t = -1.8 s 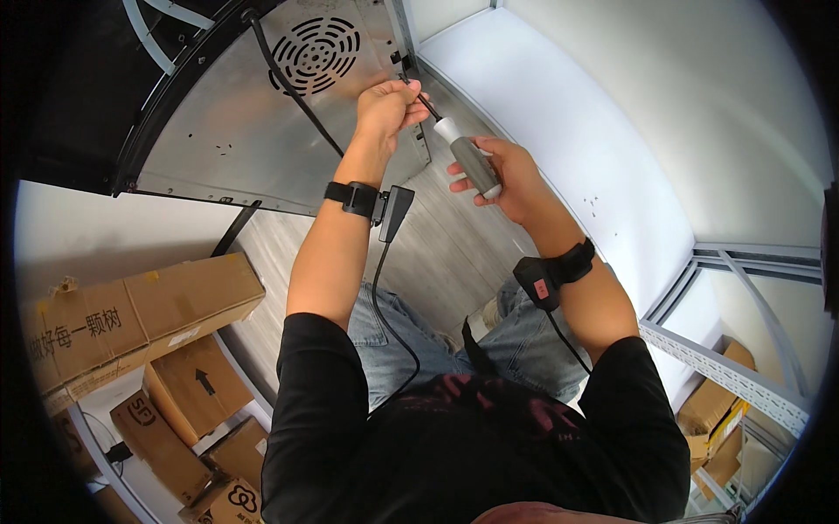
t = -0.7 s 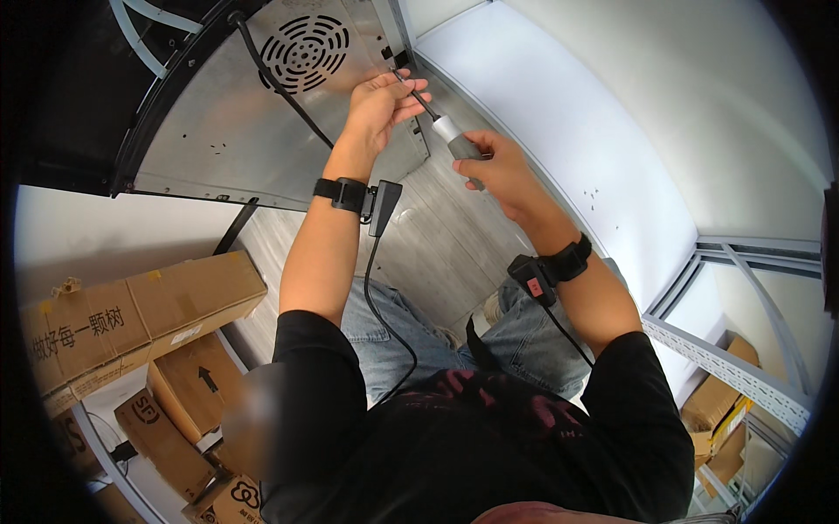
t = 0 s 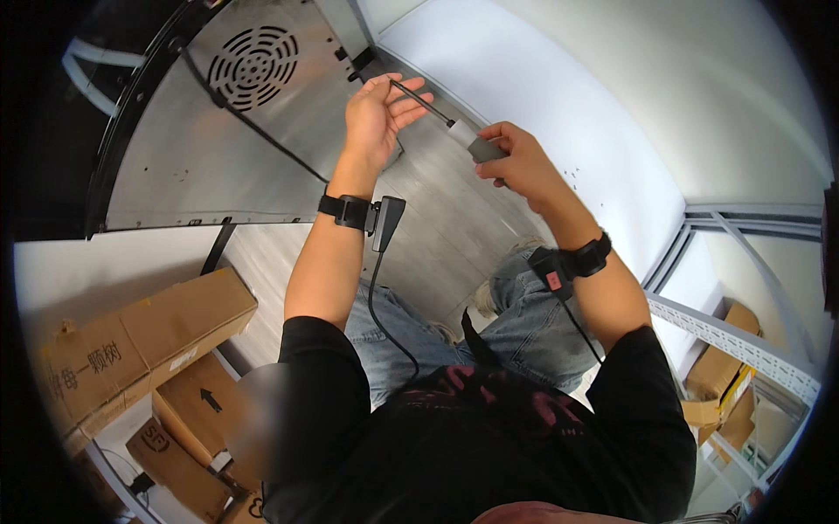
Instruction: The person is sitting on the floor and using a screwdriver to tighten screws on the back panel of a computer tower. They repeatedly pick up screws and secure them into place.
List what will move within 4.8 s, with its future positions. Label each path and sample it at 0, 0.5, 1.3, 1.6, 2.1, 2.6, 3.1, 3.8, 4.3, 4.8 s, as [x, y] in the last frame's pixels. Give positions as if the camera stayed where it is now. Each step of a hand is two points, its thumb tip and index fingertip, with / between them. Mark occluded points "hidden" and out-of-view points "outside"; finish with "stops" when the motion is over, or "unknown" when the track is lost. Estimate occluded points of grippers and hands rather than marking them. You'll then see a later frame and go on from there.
gray-handled screwdriver: [465, 136] [577, 152] [585, 221] [589, 222] [609, 127] [378, 199] [273, 274] [222, 285] stops
small metal screw: [391, 81] [515, 105] [554, 173] [559, 177] hidden hidden hidden hidden hidden hidden
left hand: [383, 76]/[401, 75] [513, 105]/[517, 109] [552, 173]/[548, 175] [556, 179]/[554, 175] [488, 167]/[492, 157] [282, 190]/[307, 167] [217, 227]/[226, 207] [164, 225]/[169, 201] [164, 217]/[169, 195] [166, 216]/[172, 193]
right hand: [479, 168]/[480, 140] [592, 181]/[586, 162] [585, 241]/[589, 228] [588, 241]/[592, 227] [614, 151]/[609, 141] [406, 213]/[390, 200] [297, 289]/[285, 277] [243, 301]/[234, 288] [244, 291]/[233, 287] [239, 298]/[231, 287]

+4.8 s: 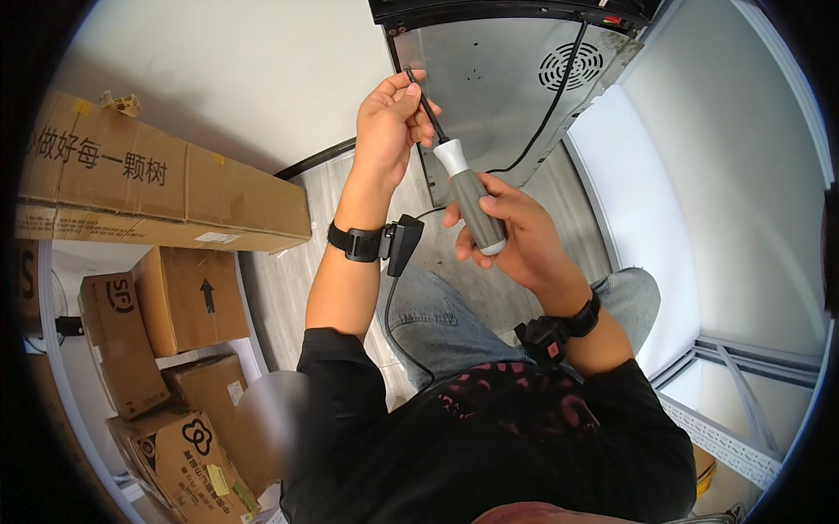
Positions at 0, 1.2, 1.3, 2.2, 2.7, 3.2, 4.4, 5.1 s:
gray-handled screwdriver: [459, 172] [440, 174] [441, 173] [442, 173] [445, 174] [455, 174] [467, 173] [592, 228]
small metal screw: [408, 68] [406, 70] [407, 69] [408, 69] [408, 68] [408, 68] [405, 69] [530, 131]
left hand: [412, 85]/[425, 75] [424, 80]/[434, 79] [424, 80]/[433, 80] [419, 81]/[431, 80] [419, 79]/[428, 78] [420, 80]/[429, 76] [395, 76]/[428, 76] [520, 133]/[531, 133]
right hand: [488, 195]/[454, 184] [438, 216]/[430, 179] [438, 215]/[429, 182] [459, 202]/[426, 197] [465, 203]/[431, 199] [464, 215]/[453, 185] [466, 222]/[465, 194] [594, 269]/[593, 246]

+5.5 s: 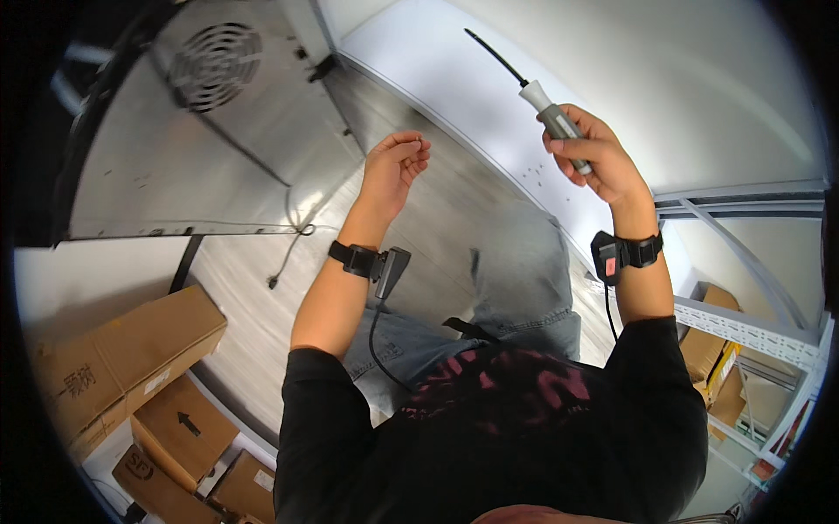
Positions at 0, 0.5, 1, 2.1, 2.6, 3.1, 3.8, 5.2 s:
gray-handled screwdriver: [541, 103] [564, 132] [561, 150] [317, 262] [282, 275] [276, 268] [267, 267] [258, 278]
small metal screw: [422, 139] [505, 167] [513, 178] hidden hidden hidden hidden hidden
left hand: [413, 143]/[419, 136] [501, 167]/[502, 162] [509, 173]/[509, 169] [236, 244]/[249, 221] [239, 244]/[240, 229] [237, 236]/[233, 221] [228, 235]/[224, 224] [232, 238]/[228, 225]
right hand: [553, 146]/[550, 130] [570, 154]/[566, 145] [566, 167]/[561, 161] [341, 258]/[332, 268] [294, 282]/[292, 280] [289, 275]/[288, 278] [283, 269]/[277, 279] [271, 286]/[272, 282]

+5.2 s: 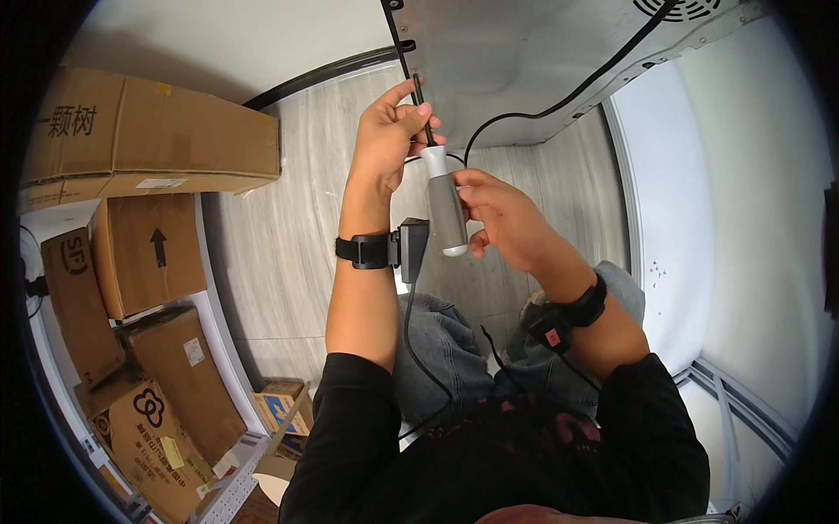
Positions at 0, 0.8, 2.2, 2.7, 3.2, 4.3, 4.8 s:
gray-handled screwdriver: [438, 173] [451, 173] [468, 177] [469, 176] [463, 177] [458, 174] [456, 174]
small metal screw: [414, 75] [416, 76] [416, 75] [414, 115] hidden hidden hidden
left hand: [429, 103]/[423, 86] [431, 101]/[426, 84] [413, 79]/[418, 79] stops
right hand: [457, 197]/[445, 191] [455, 208]/[449, 199] [477, 206]/[470, 191] [478, 206]/[474, 191] [472, 206]/[467, 192] [472, 199]/[458, 186] [463, 205]/[459, 187]

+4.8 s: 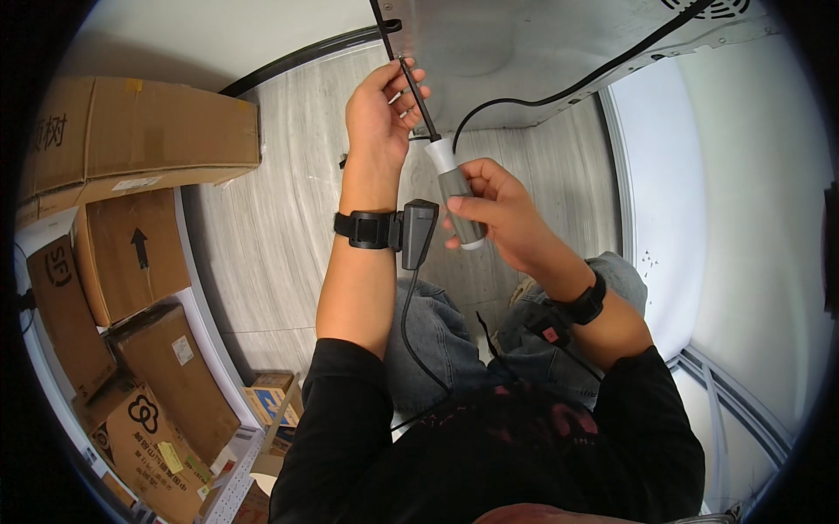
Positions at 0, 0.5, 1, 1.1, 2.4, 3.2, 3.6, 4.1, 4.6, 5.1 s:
gray-handled screwdriver: [446, 166] [451, 164] [437, 167] [434, 168] [428, 170] [439, 172] [446, 173] [559, 174] [697, 238] [662, 256]
small metal screw: [400, 56] [402, 58] [401, 59] [401, 58] [399, 56] [398, 55] [399, 56] [456, 75] [607, 236] [634, 251]
left hand: [392, 65]/[407, 62] [401, 67]/[410, 62] [409, 75]/[410, 71] [407, 75]/[409, 71] [397, 79]/[407, 66] [397, 62]/[408, 64] [396, 64]/[408, 65] [459, 83]/[470, 87] [615, 233]/[607, 235] [639, 245]/[633, 247]
right hand: [453, 201]/[449, 179] [450, 191]/[447, 180] [452, 186]/[437, 171] [457, 186]/[438, 170] [438, 193]/[425, 177] [442, 200]/[435, 185] [450, 201]/[439, 184] [571, 200]/[552, 184] [682, 245]/[683, 242] [652, 256]/[654, 254]

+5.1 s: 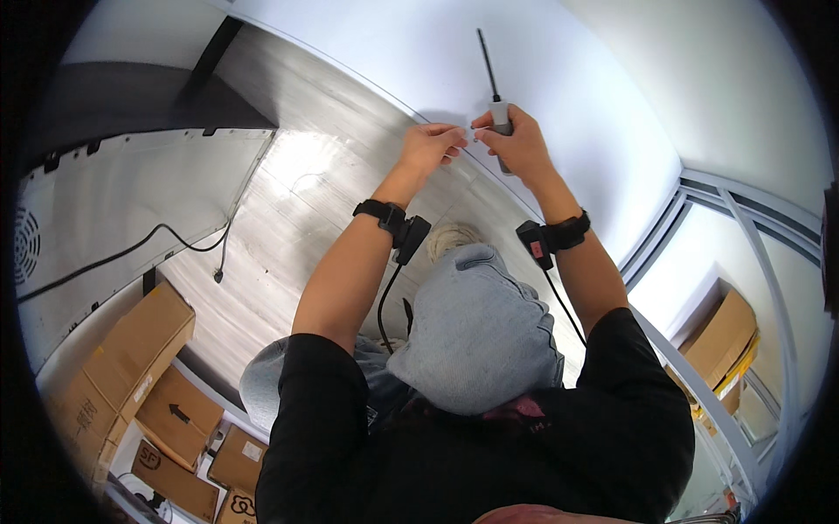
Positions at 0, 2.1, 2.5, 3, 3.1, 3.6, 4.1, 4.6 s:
gray-handled screwdriver: [499, 115] [154, 330] [144, 348] [139, 349] stops
left hand: [460, 131]/[463, 134] [112, 310]/[112, 286] [109, 298]/[107, 282] [108, 306]/[105, 286] [107, 306]/[104, 287] [105, 308]/[101, 289] [105, 306]/[101, 290] [106, 305]/[106, 285]
right hand: [480, 132]/[485, 123] [164, 345]/[161, 330] [151, 368]/[153, 344] [152, 371]/[148, 348] [152, 370]/[146, 348] [151, 363]/[145, 349] [146, 363]/[143, 352] [150, 373]/[146, 354]

